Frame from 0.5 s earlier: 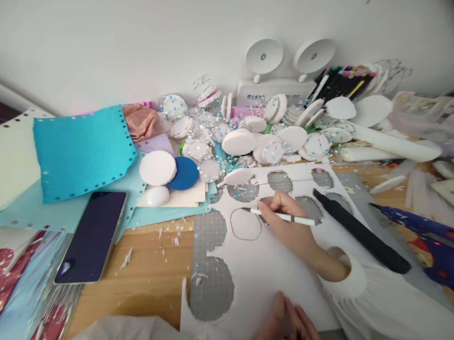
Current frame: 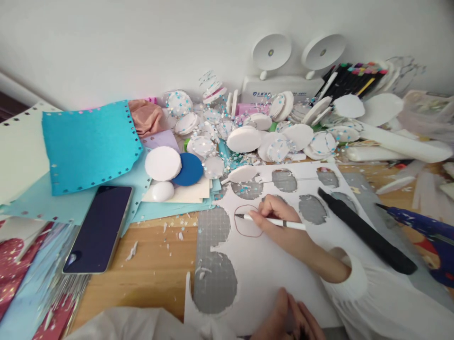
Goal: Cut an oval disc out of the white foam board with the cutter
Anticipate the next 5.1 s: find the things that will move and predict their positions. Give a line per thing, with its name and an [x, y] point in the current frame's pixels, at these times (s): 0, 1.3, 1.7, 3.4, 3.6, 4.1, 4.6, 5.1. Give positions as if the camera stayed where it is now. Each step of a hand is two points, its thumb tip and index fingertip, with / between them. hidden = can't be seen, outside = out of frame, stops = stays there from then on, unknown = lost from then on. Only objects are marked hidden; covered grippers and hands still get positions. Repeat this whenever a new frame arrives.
white marker pen: [273, 221] [288, 224] [326, 199] [201, 295] [168, 264] [149, 253] [123, 282] [123, 282]
blue hot glue gun: [428, 231] [428, 231] [428, 231] [428, 231] [428, 231] [433, 221] outside outside
left hand: [292, 316]/[302, 304] [288, 321]/[275, 298] unknown
right hand: [252, 212]/[268, 221] [266, 221]/[284, 223] [291, 191]/[310, 202] [411, 303]/[403, 290] unknown

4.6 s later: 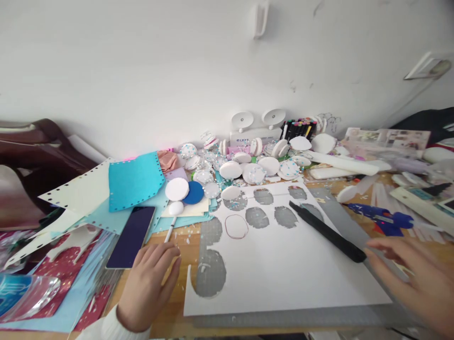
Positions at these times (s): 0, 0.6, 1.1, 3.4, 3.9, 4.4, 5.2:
blue hot glue gun: [384, 217] [384, 217] [384, 217] [368, 221] [396, 214] [363, 221] [363, 221]
left hand: [177, 259]/[182, 258] [214, 305]/[213, 283] [213, 301]/[212, 283] [199, 226]/[205, 217] [191, 221]/[197, 211] [185, 215]/[192, 212] [199, 228]/[207, 220]
right hand: [360, 251]/[360, 247] [236, 181]/[230, 179] [234, 176]/[233, 171] [378, 239]/[380, 235] [401, 234]/[405, 235] unknown

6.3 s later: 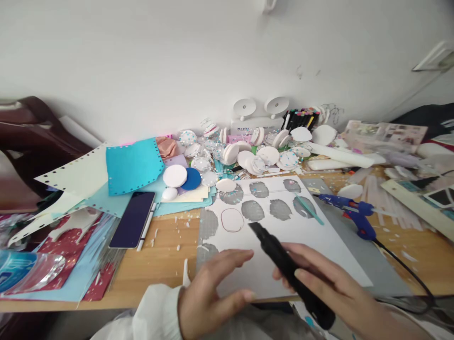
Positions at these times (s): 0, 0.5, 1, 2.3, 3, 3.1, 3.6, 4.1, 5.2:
black utility cutter: [291, 274] [263, 300] [287, 255] [264, 190] [262, 197] [262, 196] [275, 194] [268, 203] [262, 210]
left hand: [249, 298]/[252, 257] [252, 278]/[261, 259] [248, 253]/[253, 233] [278, 274]/[283, 261] [279, 273]/[283, 260] [278, 273]/[283, 259] stops
right hand: [296, 268]/[275, 250] [269, 305]/[245, 263] [328, 281]/[270, 238] [250, 199]/[247, 200] [247, 204]/[243, 204] [248, 205]/[243, 204] [260, 197]/[254, 197] [252, 209]/[246, 204] [249, 212]/[242, 211]

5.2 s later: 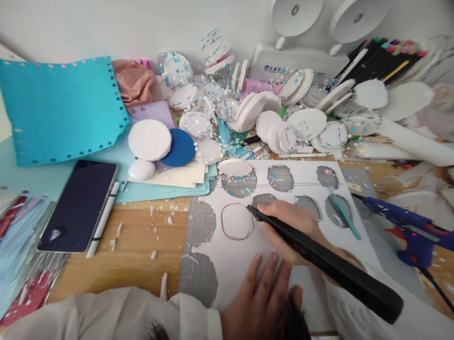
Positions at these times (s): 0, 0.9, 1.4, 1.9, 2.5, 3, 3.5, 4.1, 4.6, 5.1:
black utility cutter: [323, 259] [336, 266] [330, 263] [322, 272] [326, 271] [320, 279] [330, 280] [356, 255] [330, 278] [327, 277]
right hand: [267, 222]/[258, 221] [271, 226]/[266, 216] [267, 224]/[262, 219] [267, 231]/[263, 233] [273, 230]/[268, 226] [268, 234]/[271, 243] [271, 237]/[280, 246] [290, 230]/[287, 228] [264, 252]/[250, 252] [263, 255]/[244, 251]

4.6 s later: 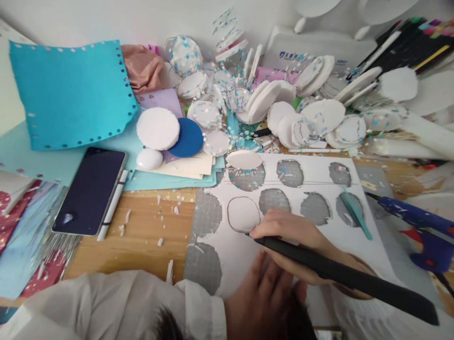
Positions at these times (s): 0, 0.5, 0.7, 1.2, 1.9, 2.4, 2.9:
black utility cutter: [340, 274] [336, 273] [336, 275] [330, 270] [334, 259] [343, 250] [364, 217]
left hand: [295, 302]/[302, 273] [294, 303]/[302, 272] [295, 301]/[301, 273] [295, 303]/[303, 273] [294, 304]/[306, 282] stops
right hand: [270, 245]/[256, 244] [268, 248]/[250, 243] [267, 248]/[250, 244] [268, 248]/[249, 240] [273, 246]/[257, 245] [278, 245]/[264, 243] [303, 209]/[299, 201]

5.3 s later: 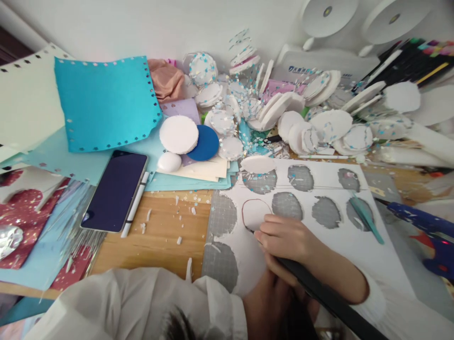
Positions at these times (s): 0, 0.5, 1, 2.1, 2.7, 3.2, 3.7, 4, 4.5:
black utility cutter: [319, 291] [340, 286] [325, 265] [299, 280] [292, 285] [357, 276] [308, 213] [305, 212] [321, 212]
left hand: [311, 289]/[294, 254] [309, 302]/[315, 274] [315, 312]/[319, 279] unknown
right hand: [266, 244]/[268, 257] [272, 247]/[274, 257] [259, 224]/[262, 219] [251, 229]/[252, 230] [250, 236]/[257, 244] [276, 222]/[279, 214] [301, 198]/[266, 188] [291, 199]/[267, 188] [290, 197]/[276, 184]

